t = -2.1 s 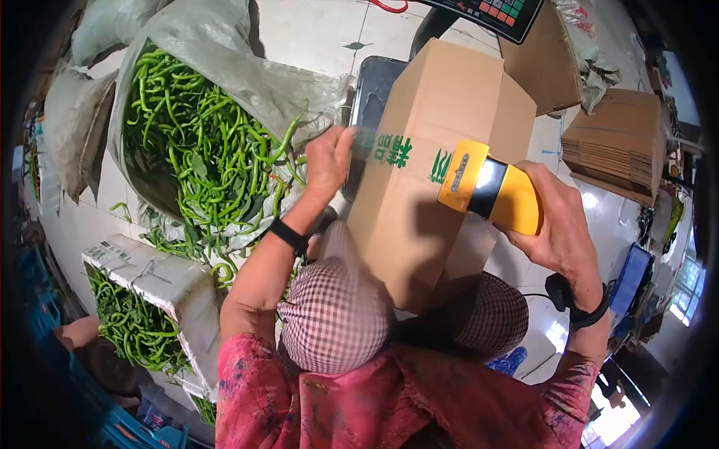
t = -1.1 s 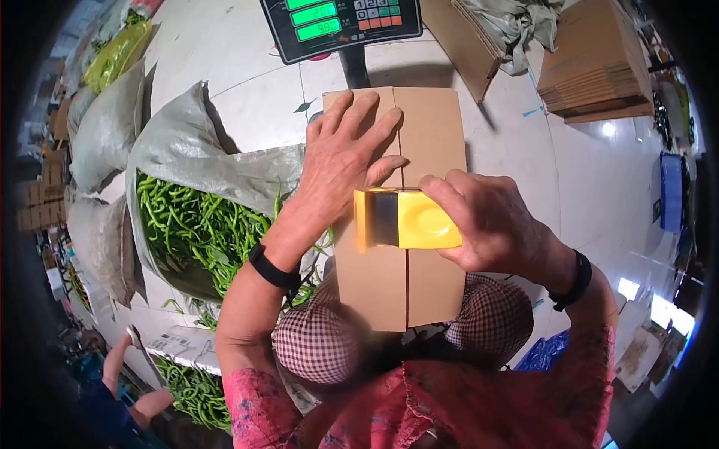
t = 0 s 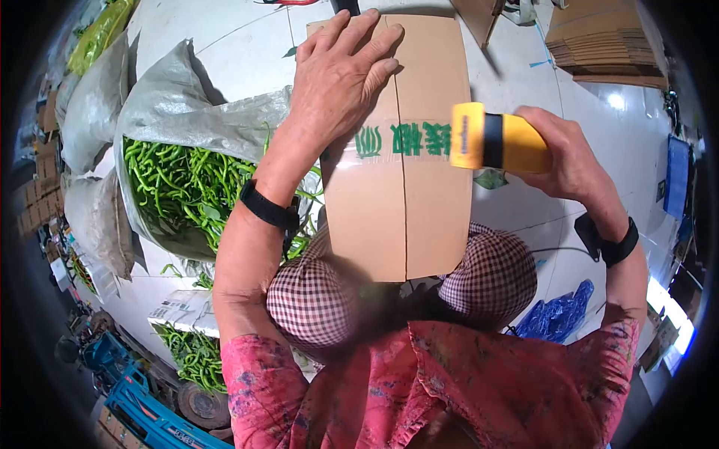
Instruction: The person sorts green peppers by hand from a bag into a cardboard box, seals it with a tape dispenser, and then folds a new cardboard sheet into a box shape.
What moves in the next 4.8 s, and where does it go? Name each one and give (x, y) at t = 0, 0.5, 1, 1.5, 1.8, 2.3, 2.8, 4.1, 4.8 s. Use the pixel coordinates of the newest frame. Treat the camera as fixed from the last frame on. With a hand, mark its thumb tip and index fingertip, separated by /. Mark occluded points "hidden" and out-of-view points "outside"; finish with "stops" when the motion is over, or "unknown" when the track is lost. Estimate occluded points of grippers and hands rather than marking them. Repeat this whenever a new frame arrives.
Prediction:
cardboard box: (399, 152) (399, 129) (442, 113) (414, 133) (398, 133) (358, 139) (372, 128) (367, 149) (383, 144)
yellow tape dispenser: (498, 140) (498, 146) (493, 158) (513, 161) (469, 137) (413, 132) (461, 144) (492, 157) (484, 132)
left hand: (396, 67)/(400, 30) (332, 107)/(348, 105) (365, 80)/(349, 56) (344, 98)/(379, 103) (310, 109)/(334, 111) (290, 99)/(292, 91) (288, 100)/(309, 105) (278, 90)/(286, 100) (290, 90)/(291, 105)
right hand: (515, 169)/(514, 129) (492, 173)/(500, 132) (490, 175)/(500, 140) (510, 179)/(514, 146) (500, 164)/(497, 117) (452, 158)/(455, 122) (468, 163)/(473, 136) (497, 177)/(512, 151) (449, 145)/(443, 124)

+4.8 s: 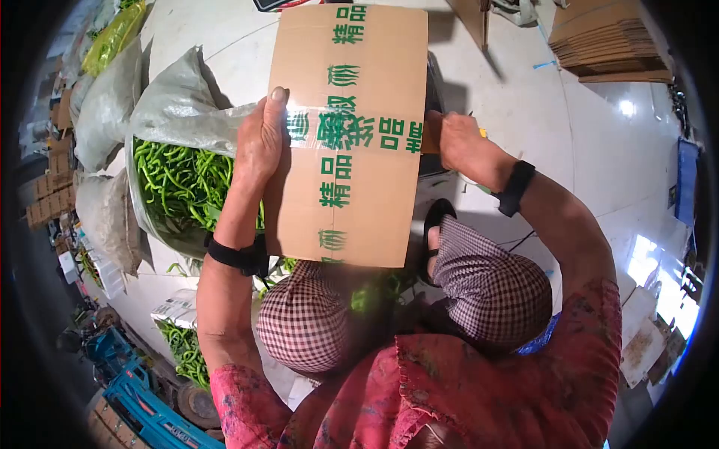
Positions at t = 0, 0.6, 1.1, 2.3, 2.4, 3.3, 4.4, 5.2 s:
cardboard box: (348, 135) (362, 129) (457, 134) (381, 151) (369, 146) (420, 148) (403, 145) (423, 129)
yellow tape dispenser: (481, 132) (497, 98) (517, 45) (456, 63) (481, 65) (545, 179) (438, 147) (355, 183)
left hand: (277, 91)/(283, 107) (283, 91)/(289, 77) (434, 216)/(448, 164) (272, 194)/(308, 184) (251, 187)/(283, 177) (346, 115)/(318, 73) (266, 137)/(277, 112) (307, 136)/(290, 119)
right hand: (445, 147)/(439, 126) (454, 151)/(450, 137) (520, 57)/(517, 47) (456, 67)/(449, 62) (492, 77)/(477, 66) (533, 211)/(550, 175) (433, 169)/(424, 126) (361, 211)/(353, 161)

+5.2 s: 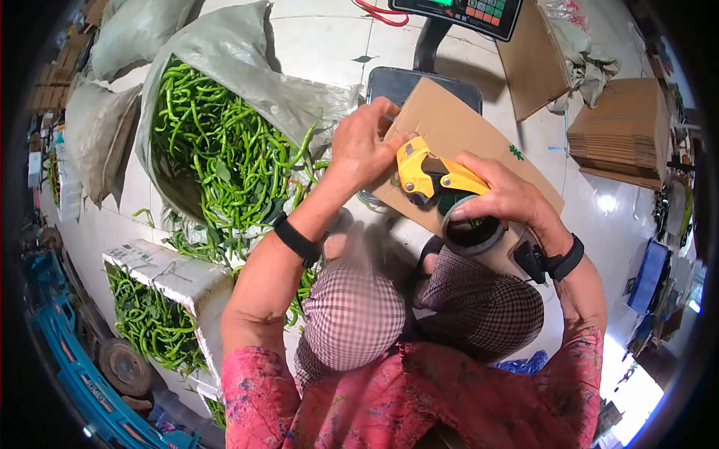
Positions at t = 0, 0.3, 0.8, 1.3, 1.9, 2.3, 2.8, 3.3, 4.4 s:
cardboard box: (466, 168) (466, 167) (467, 169) (447, 177) (447, 177) (447, 177) (447, 177) (447, 177) (493, 199)
yellow tape dispenser: (449, 191) (450, 194) (451, 183) (492, 177) (515, 177) (507, 175) (502, 185) (504, 188) (563, 250)
left hand: (408, 136)/(394, 114) (421, 138)/(407, 105) (406, 134)/(404, 116) (426, 130)/(436, 147) (277, 85)/(277, 99) (305, 89)/(302, 104) (377, 129)/(370, 140) (383, 130)/(378, 130) (434, 104)/(413, 82)
right hand: (455, 215)/(447, 173) (455, 215)/(448, 181) (458, 205)/(443, 170) (479, 230)/(508, 174) (507, 221)/(541, 169) (490, 215)/(524, 169) (493, 212)/(512, 172) (494, 213)/(514, 176) (568, 271)/(583, 248)

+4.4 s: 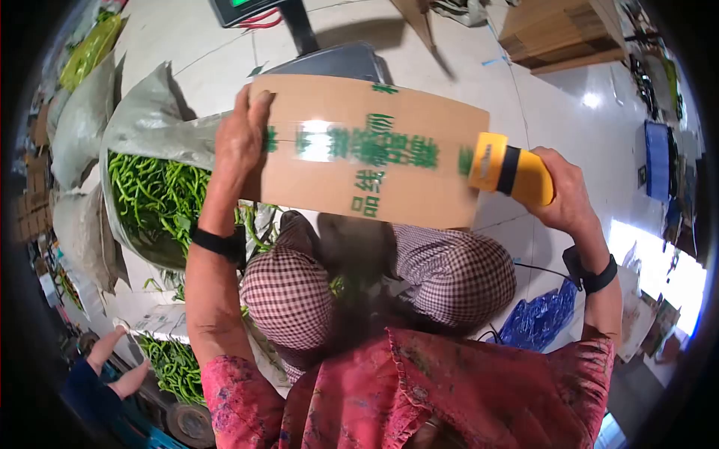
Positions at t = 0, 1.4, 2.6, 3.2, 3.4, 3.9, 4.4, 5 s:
cardboard box: (368, 152) (386, 149) (394, 150) (568, 221) (557, 189) (579, 188) (590, 222) (545, 243)
yellow tape dispenser: (511, 169) (502, 193) hidden (459, 261) (459, 261) (459, 261) (459, 261) hidden
left hand: (266, 95)/(253, 84) (262, 93)/(257, 97) (253, 104)/(261, 109) (467, 170)/(455, 171) (459, 169)/(451, 161) (382, 163)/(371, 154) (319, 203)/(311, 191) (297, 367)/(298, 362)
right hand: (518, 193)/(525, 159) (506, 205)/(517, 188) (453, 167)/(425, 158) (586, 228)/(574, 219) (568, 207)/(573, 207) (516, 139)/(529, 115) (526, 197)/(536, 184) (477, 238)/(482, 225)

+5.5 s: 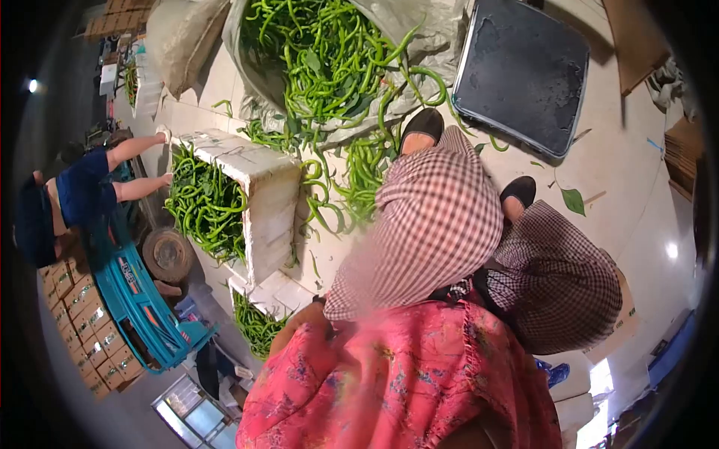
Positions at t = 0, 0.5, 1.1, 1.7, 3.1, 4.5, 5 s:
large bunch of green peppers: (366, 174) (366, 174) (366, 174) (377, 187) (343, 195) (220, 223) (220, 223)
small handful of green peppers: hidden hidden hidden hidden hidden (275, 205) (303, 189)
left hand: (353, 288)/(350, 281) (372, 265)/(367, 260) (325, 215)/(316, 215) (354, 189)/(330, 164) (335, 200)/(323, 181) (239, 250)/(228, 236) (324, 165)/(305, 159)
right hand: (492, 236)/(498, 223) (478, 223)/(480, 215) (553, 182)/(556, 186) (376, 158)/(380, 148) (362, 208)/(358, 206) (377, 203)/(371, 195) (408, 206)/(405, 199)

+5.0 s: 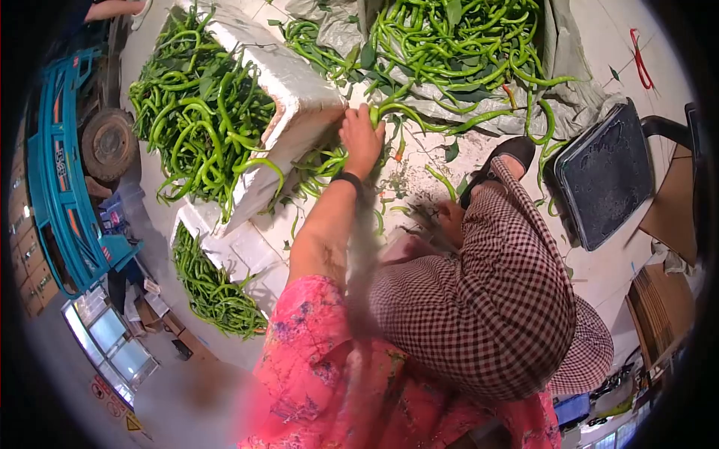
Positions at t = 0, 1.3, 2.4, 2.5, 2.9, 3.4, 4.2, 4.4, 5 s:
small handful of green peppers: (348, 146) (342, 190) (357, 191) (346, 195) (182, 150) (205, 158) hidden hidden hidden
flat cardboard sheet: (672, 202) (672, 202) (672, 202) (672, 202) hidden hidden (698, 212) hidden (698, 224)
left hand: (383, 128)/(364, 107) (353, 215)/(350, 205) (358, 180)/(346, 165) (343, 194)/(332, 173) (194, 174)/(170, 154) (193, 194)/(179, 178) (425, 202)/(426, 195) (426, 194)/(426, 186) (418, 183)/(419, 177)
right hand: (444, 214)/(442, 204) (394, 182)/(389, 182) (368, 215)/(359, 188) (368, 226)/(355, 199) (404, 233)/(399, 222) (532, 226)/(527, 211) unknown

